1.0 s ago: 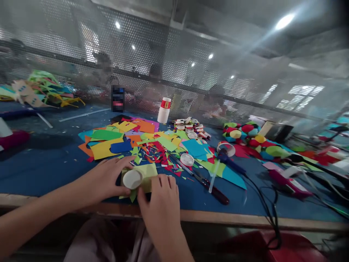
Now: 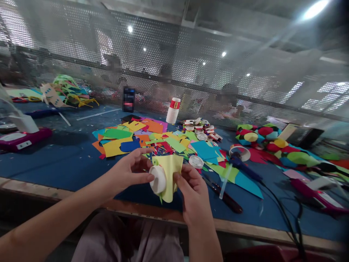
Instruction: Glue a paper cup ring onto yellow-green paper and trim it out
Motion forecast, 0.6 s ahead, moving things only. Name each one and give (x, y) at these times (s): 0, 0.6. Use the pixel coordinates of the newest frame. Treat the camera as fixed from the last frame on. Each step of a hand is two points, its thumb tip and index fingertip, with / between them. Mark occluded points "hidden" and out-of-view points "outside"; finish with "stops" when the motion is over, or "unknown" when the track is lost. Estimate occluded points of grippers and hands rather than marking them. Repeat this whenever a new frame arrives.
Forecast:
right hand: (173, 169)/(171, 167) (183, 175)/(182, 170)

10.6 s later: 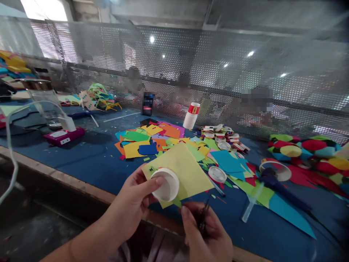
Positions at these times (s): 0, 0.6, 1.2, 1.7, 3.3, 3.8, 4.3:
yellow-green paper with white cup ring attached: (176, 178) (177, 179) (179, 181) (177, 180) (167, 164) (173, 175) (177, 177)
dark thread snips: (203, 217) (199, 213) (200, 212) (197, 212) hidden hidden (210, 243)
left hand: (169, 175)/(162, 171) (168, 176)/(162, 172) (175, 181)/(165, 175) (175, 185)/(165, 175) (161, 171)/(151, 160) (167, 183)/(157, 168) (170, 186)/(161, 171)
right hand: (181, 202)/(183, 212) (177, 204)/(177, 220) stops

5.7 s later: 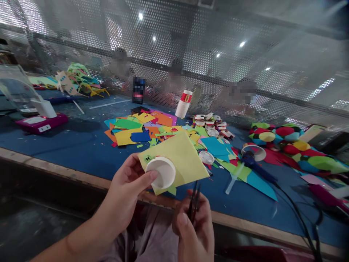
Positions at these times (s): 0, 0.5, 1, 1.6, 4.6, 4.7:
yellow-green paper with white cup ring attached: (172, 164) (177, 164) (182, 173) (180, 172) (168, 174) (168, 174)
dark thread snips: (194, 205) (188, 212) (188, 210) (186, 209) stops
left hand: (164, 167)/(150, 161) (166, 168)/(155, 157) (172, 177)/(163, 167) (171, 176)/(160, 168) (169, 182)/(156, 173) (170, 182)/(156, 172)
right hand: (181, 203)/(186, 195) (194, 210)/(179, 210) (192, 206)/(179, 211) (189, 201)/(174, 197) (184, 205)/(178, 216) (183, 204)/(177, 215)

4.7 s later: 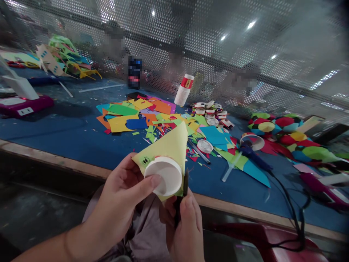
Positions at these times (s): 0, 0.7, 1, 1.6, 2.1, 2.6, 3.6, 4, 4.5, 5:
dark thread snips: (182, 197) (180, 197) (180, 194) (180, 190) (182, 190) (182, 192) (180, 196) (176, 197) stops
left hand: (167, 170)/(152, 160) (163, 165)/(153, 156) (164, 169)/(153, 158) (166, 170)/(153, 160) (166, 173)/(154, 162) (168, 181)/(155, 158) (162, 176)/(151, 160) (161, 173)/(156, 156) (160, 179)/(147, 161) (161, 170)/(150, 158)
right hand: (180, 192)/(174, 201) (181, 192)/(170, 198) (183, 187)/(169, 199) (182, 185)/(169, 195) (184, 186)/(171, 189) (184, 186)/(173, 201) (182, 188)/(170, 200) (177, 196)/(164, 197) (178, 195)/(167, 207) (180, 193)/(164, 203)

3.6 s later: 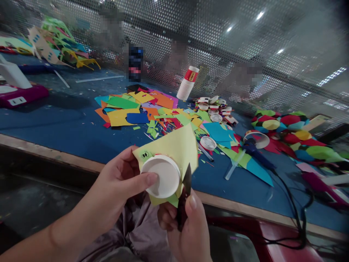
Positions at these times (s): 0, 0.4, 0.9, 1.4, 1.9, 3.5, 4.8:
yellow-green paper with white cup ring attached: (167, 164) (168, 163) (166, 164) (168, 164) (165, 164) (157, 162) (158, 154)
dark thread snips: (184, 196) (181, 197) (182, 198) (181, 198) (181, 195) hidden (174, 205)
left hand: (167, 175)/(154, 157) (166, 172)/(159, 153) (164, 178)/(149, 158) (166, 169)/(153, 155) (164, 165)/(153, 153) (158, 170)/(143, 160) (144, 158)/(136, 148)
right hand: (188, 189)/(173, 199) (183, 197)/(167, 197) (184, 195)/(169, 206) (186, 194)/(167, 201) (186, 189)/(169, 205) unknown

